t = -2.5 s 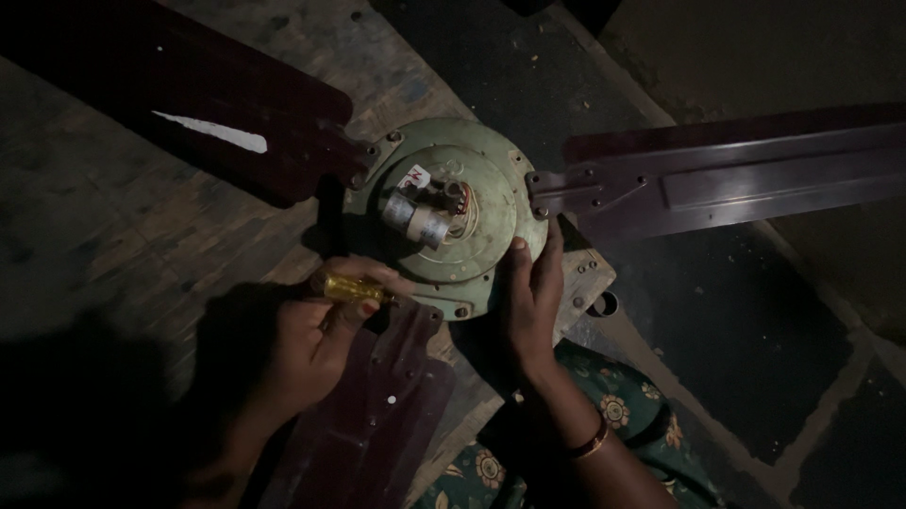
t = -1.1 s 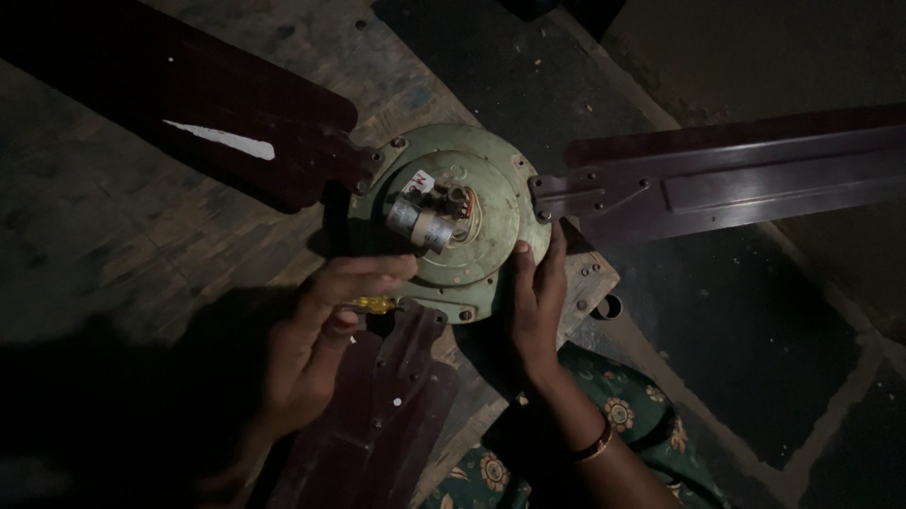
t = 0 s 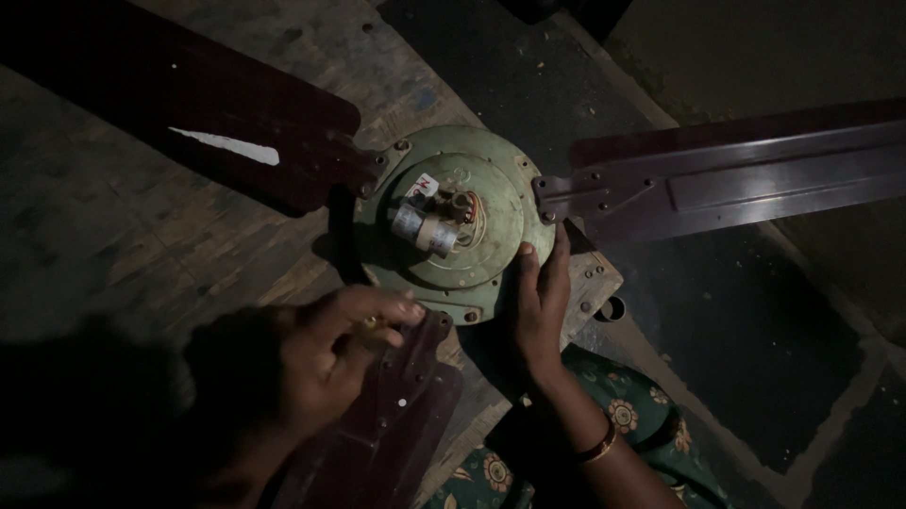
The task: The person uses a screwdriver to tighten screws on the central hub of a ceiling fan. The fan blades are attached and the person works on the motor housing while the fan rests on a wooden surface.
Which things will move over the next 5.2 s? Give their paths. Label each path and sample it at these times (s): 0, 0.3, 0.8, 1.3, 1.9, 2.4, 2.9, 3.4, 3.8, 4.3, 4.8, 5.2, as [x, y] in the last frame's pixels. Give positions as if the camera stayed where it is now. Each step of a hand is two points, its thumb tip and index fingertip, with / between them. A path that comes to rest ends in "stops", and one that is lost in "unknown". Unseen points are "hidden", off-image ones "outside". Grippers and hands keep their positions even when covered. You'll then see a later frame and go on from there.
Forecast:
yellow-handled screwdriver: [372, 324] [382, 335] [365, 322] [370, 316] [380, 312] [369, 298] [364, 290] [388, 307] [384, 331] [387, 321] [376, 307] [375, 300]
left hand: [395, 325]/[403, 311] [413, 349]/[405, 314] [384, 330]/[366, 304] [372, 332]/[377, 267] [378, 319]/[373, 285] [359, 305]/[354, 264] [349, 293]/[345, 253] [367, 315]/[387, 299] [387, 321]/[401, 312] [396, 333]/[386, 305] [369, 318]/[375, 282] [366, 309]/[367, 272]

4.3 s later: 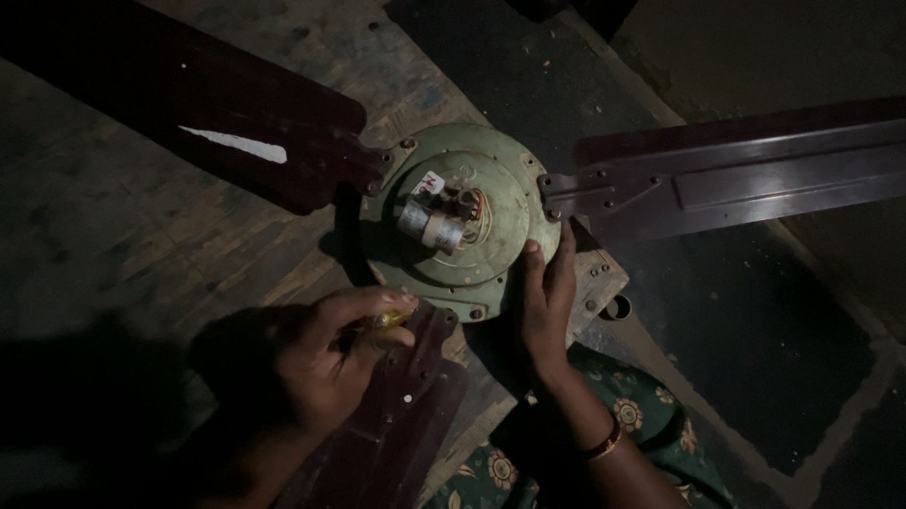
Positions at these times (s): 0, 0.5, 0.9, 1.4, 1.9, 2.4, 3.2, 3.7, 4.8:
yellow-handled screwdriver: [392, 317] [382, 302] [380, 296] [377, 316] [374, 336] [352, 274] [313, 158] [302, 160] [323, 162]
left hand: [401, 329]/[391, 301] [374, 313]/[381, 278] [372, 305]/[372, 269] [378, 345]/[379, 325] [400, 335]/[402, 325] [371, 277]/[375, 267] [337, 164]/[321, 123] [328, 165]/[305, 122] [360, 174]/[344, 162]

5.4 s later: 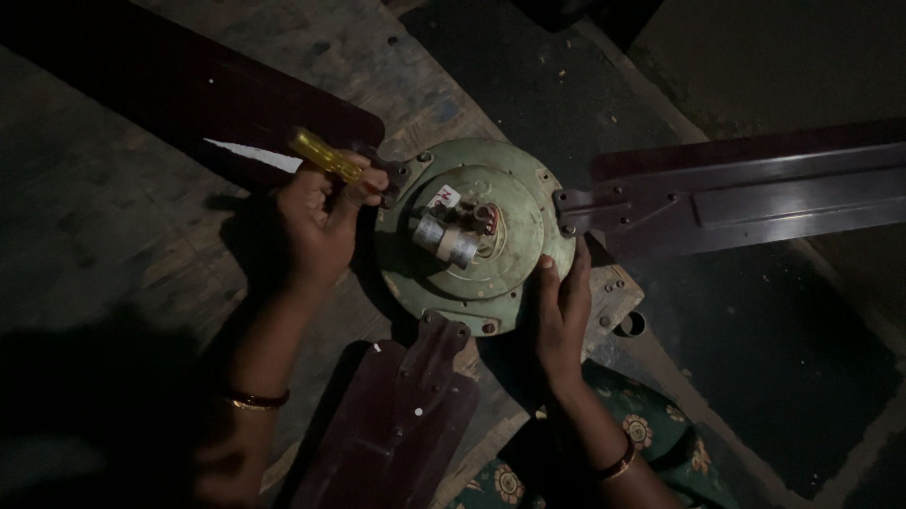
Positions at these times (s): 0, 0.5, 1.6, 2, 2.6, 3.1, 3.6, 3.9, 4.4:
yellow-handled screwdriver: [337, 164] [323, 173] [315, 166] [309, 165] [296, 166] [298, 166] [315, 164] [320, 162] [333, 163]
left hand: [369, 176]/[367, 162] [333, 178]/[328, 119] [334, 166]/[331, 129] [345, 168]/[338, 156] [314, 153]/[323, 150] [315, 155]/[321, 149] [330, 166]/[334, 131] [317, 165]/[321, 111] [327, 168]/[308, 102]

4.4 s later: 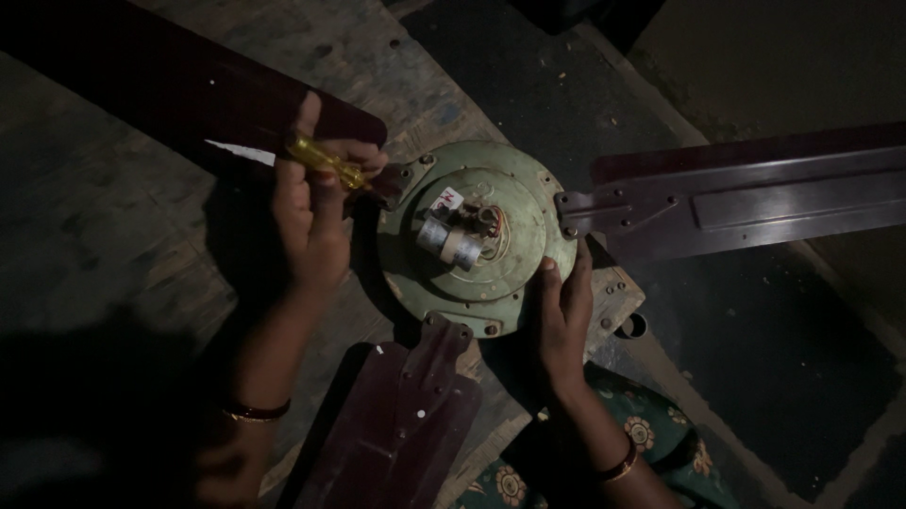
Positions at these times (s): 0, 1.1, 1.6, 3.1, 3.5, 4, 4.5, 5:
left hand: [331, 171]/[312, 106] [362, 172]/[359, 160] [368, 179]/[350, 156] [338, 169]/[320, 130] [325, 158]/[330, 99] [329, 156]/[347, 129] [357, 172]/[363, 152] [366, 175]/[351, 153]

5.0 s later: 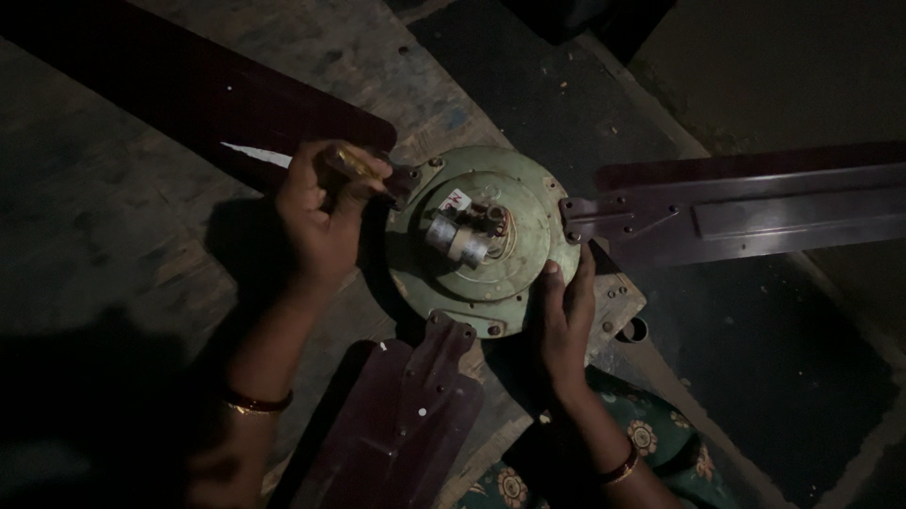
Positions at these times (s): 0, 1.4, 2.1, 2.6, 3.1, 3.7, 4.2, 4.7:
yellow-handled screwdriver: [358, 168] [347, 171] [348, 167] [346, 168] [343, 171] [339, 171] [345, 171] [354, 168]

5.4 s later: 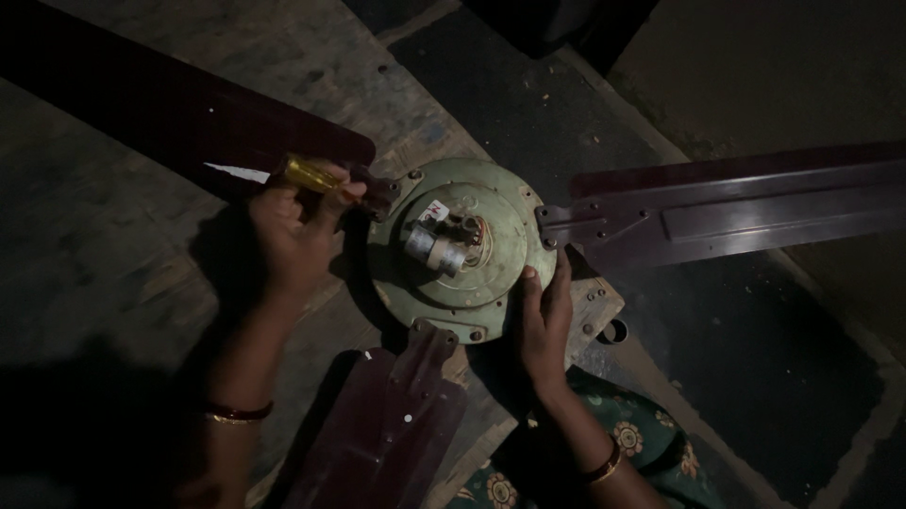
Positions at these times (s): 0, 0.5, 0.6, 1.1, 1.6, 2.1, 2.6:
yellow-handled screwdriver: [321, 180] [319, 182] [319, 183] [328, 181] [330, 182] [339, 187] [328, 181]
left hand: [349, 189]/[343, 177] [343, 183]/[323, 149] [335, 185]/[317, 144] [348, 191]/[336, 153] [355, 191]/[341, 164] [363, 193]/[352, 181] [357, 192]/[355, 186]

